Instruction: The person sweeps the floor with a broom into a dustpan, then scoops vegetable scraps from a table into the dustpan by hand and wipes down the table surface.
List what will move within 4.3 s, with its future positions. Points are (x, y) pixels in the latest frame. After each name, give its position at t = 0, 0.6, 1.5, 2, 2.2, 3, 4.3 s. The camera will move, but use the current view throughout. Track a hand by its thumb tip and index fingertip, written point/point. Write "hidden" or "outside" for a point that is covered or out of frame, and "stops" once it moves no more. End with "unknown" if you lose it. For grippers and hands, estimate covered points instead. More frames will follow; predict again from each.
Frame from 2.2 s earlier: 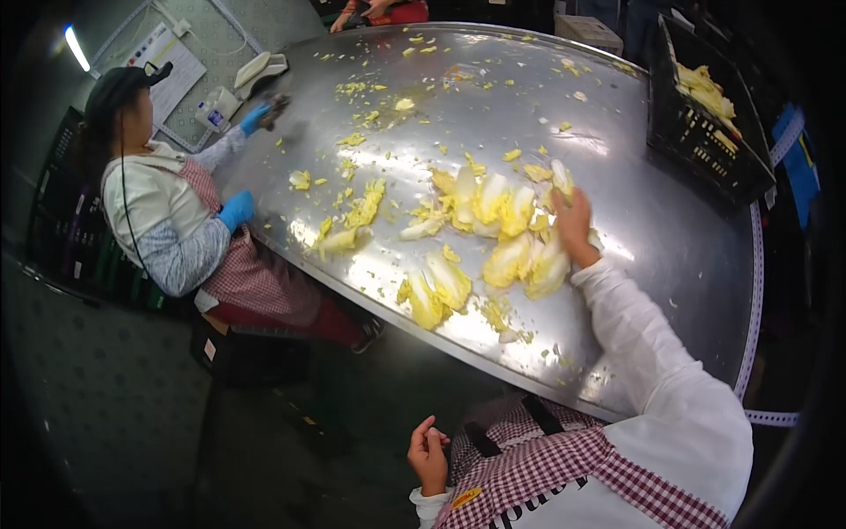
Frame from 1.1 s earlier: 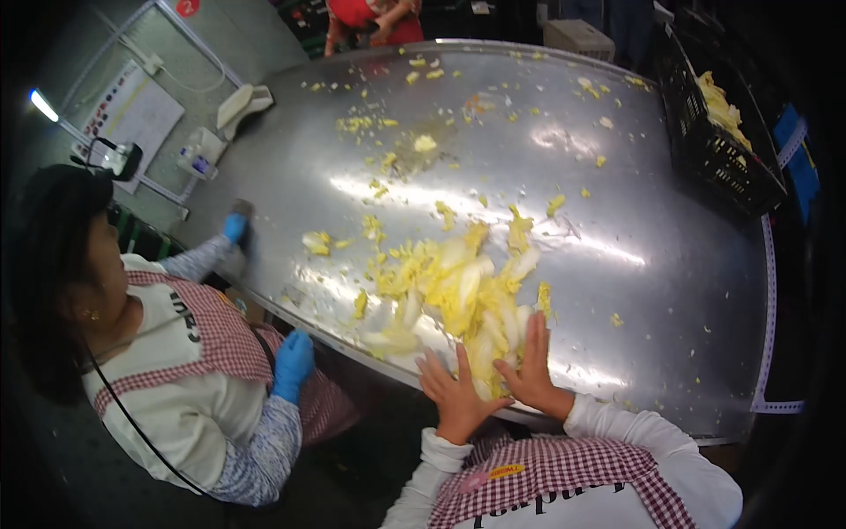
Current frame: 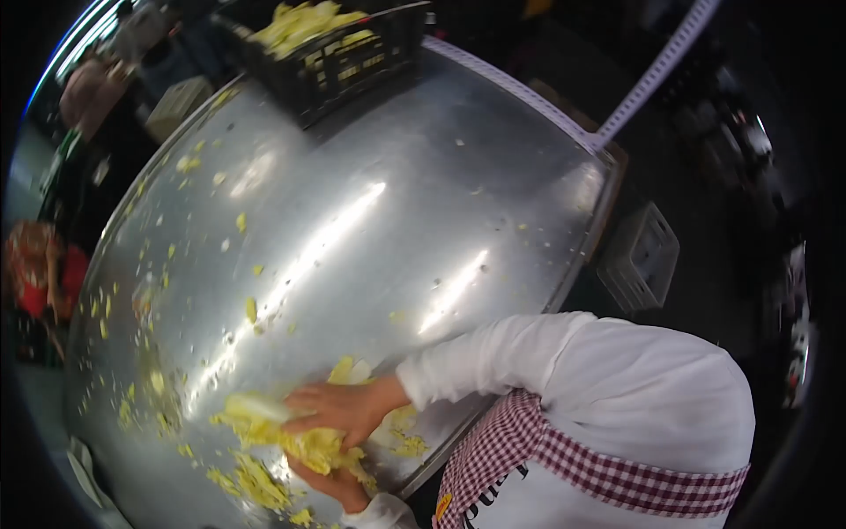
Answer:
long-handled gray dustpan: hidden hidden (514, 137) (507, 130) (523, 120) (631, 128) (584, 483)
pile of yellow cabbage scraps: (293, 439) (396, 396) stops

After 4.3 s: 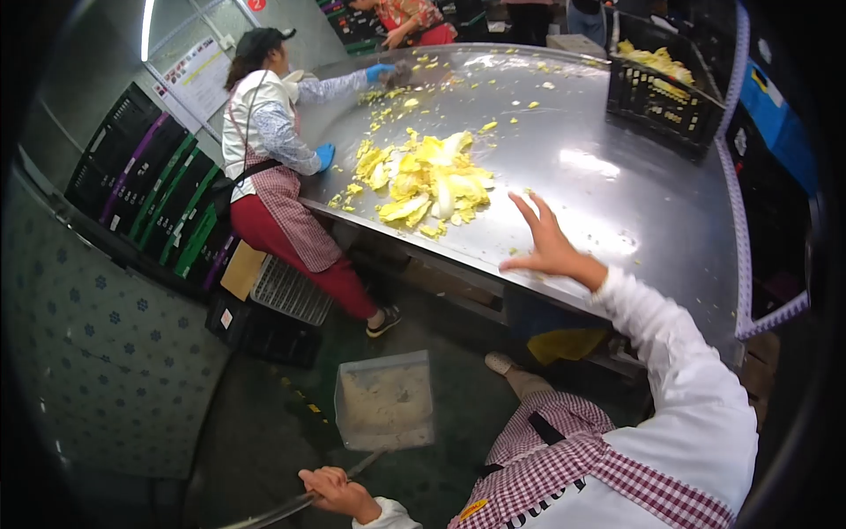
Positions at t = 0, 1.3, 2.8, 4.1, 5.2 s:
long-handled gray dustpan: (385, 403) (361, 272) (354, 266) (377, 275) (382, 253)
pile of yellow cabbage scraps: (423, 180) (359, 192) (399, 150) (427, 176) (422, 188)
left hand: (302, 474)/(328, 487) (249, 331)/(275, 349) (235, 324)/(260, 344) (234, 316)/(254, 338) (255, 303)/(276, 321)
right hand: (503, 271)/(511, 199) (368, 221)/(357, 198) (406, 150)/(405, 145) (444, 224)/(448, 194) (449, 192)/(440, 179)

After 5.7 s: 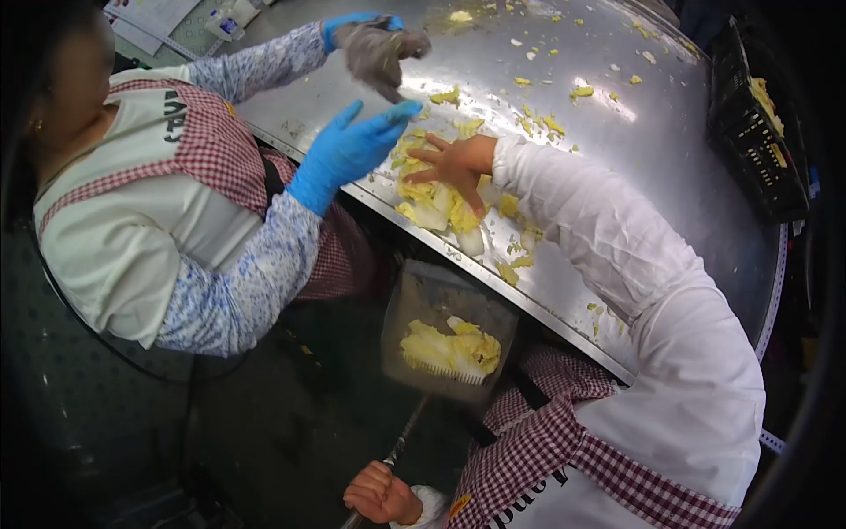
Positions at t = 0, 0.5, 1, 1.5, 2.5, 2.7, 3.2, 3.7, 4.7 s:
long-handled gray dustpan: (446, 339) (437, 346) (442, 377) (455, 362) (450, 355) (455, 354) (457, 341) (460, 327) (464, 336)
pile of yellow cabbage scraps: (439, 196) (545, 224) (433, 312) (460, 348) (446, 317) (460, 325) stops
left hand: (343, 497)/(377, 500) (333, 469)/(360, 472) (348, 467)/(371, 469) (355, 463)/(379, 466) (352, 465)/(378, 466) (354, 465)/(379, 467) (354, 466)/(380, 469) (356, 469)/(389, 471) (361, 464)/(390, 468)
right hand: (484, 213)/(410, 181) (551, 220)/(534, 205) (447, 320)/(430, 304) (545, 261)/(553, 238) (448, 336)/(447, 325) (481, 315)/(463, 307) (505, 210)/(500, 183) (487, 233)/(470, 219) (576, 321)/(547, 277)

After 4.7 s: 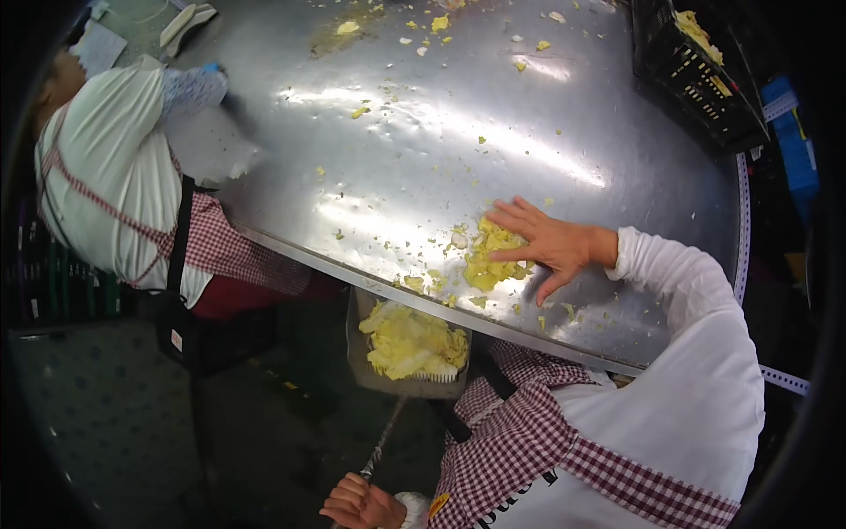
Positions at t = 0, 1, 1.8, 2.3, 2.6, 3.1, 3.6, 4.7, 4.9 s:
long-handled gray dustpan: (407, 349) hidden (413, 405) (421, 392) (427, 380) (433, 391) (433, 413) (419, 340) (428, 315)
right hand: (537, 304)/(487, 259) (429, 326)/(427, 307) (426, 372)/(425, 363) (453, 384)/(435, 382) (514, 274)/(518, 244) (523, 269)/(519, 254) (450, 355)/(441, 350) (562, 41)/(584, 40) (540, 24)/(559, 22)

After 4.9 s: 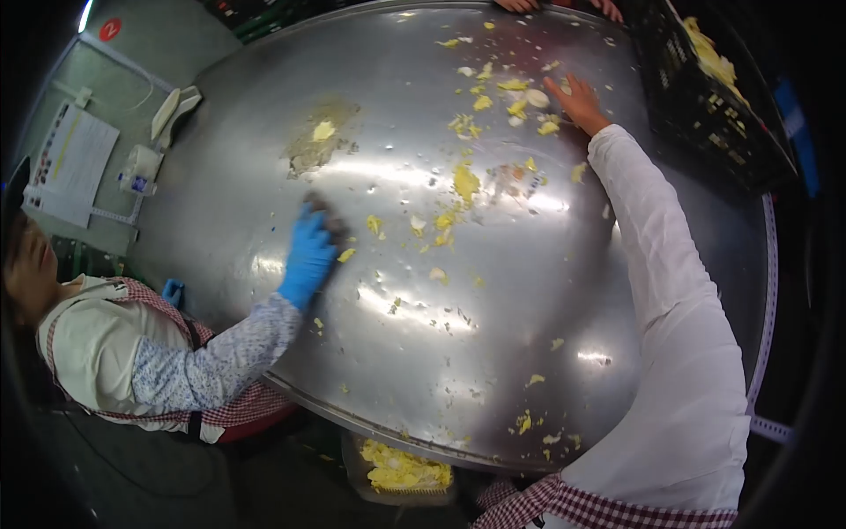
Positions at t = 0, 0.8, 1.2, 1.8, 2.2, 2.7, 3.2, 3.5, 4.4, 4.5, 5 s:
long-handled gray dustpan: (400, 473) (411, 491) (410, 517) outside outside outside (459, 525) (452, 523) (423, 506) (423, 507) (404, 519)
pile of yellow cabbage scraps: (406, 468) (406, 468) (406, 468) (406, 468) (424, 474) (438, 461) (442, 470) stops
left hand: (333, 245)/(335, 236) outside outside outside outside outside outside outside outside outside outside
right hand: (542, 86)/(567, 74) (550, 357)/(545, 289) (441, 376)/(412, 319) (499, 366)/(493, 349) (385, 498)/(366, 495) (408, 493)/(397, 490) (496, 497)/(492, 489) (501, 431)/(530, 396) (365, 247)/(376, 191) (356, 295)/(351, 246) (325, 373)/(305, 327)

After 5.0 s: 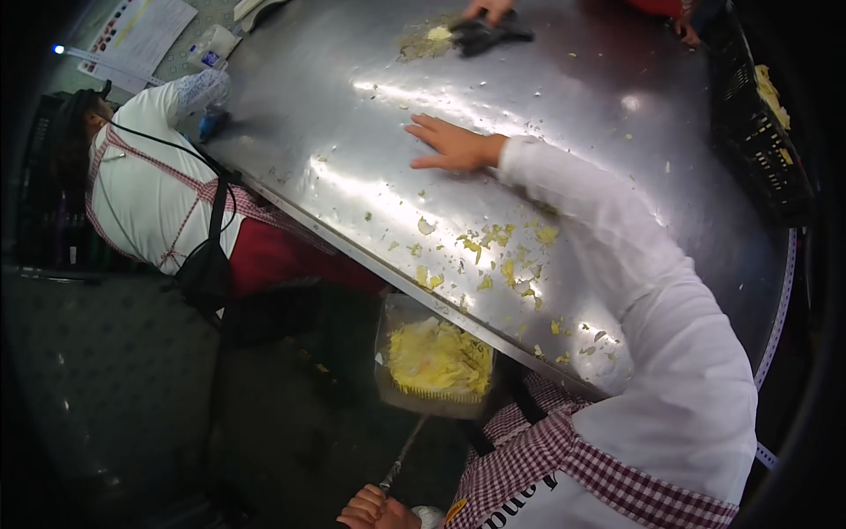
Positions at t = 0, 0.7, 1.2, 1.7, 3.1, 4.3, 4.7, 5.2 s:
long-handled gray dustpan: (434, 364) (453, 385) (461, 396) (480, 383) hidden (558, 416) (532, 409) (505, 413)
left hand: (337, 521)/(372, 522) (363, 516)/(392, 517) (366, 521)/(393, 522) outside unknown
right hand: (417, 173)/(409, 135) (538, 223)/(534, 176) (484, 305)/(461, 270) (597, 183)/(600, 152) (652, 332)/(675, 319) (723, 360)/(730, 371) (599, 313)/(635, 285) (497, 255)/(541, 210)

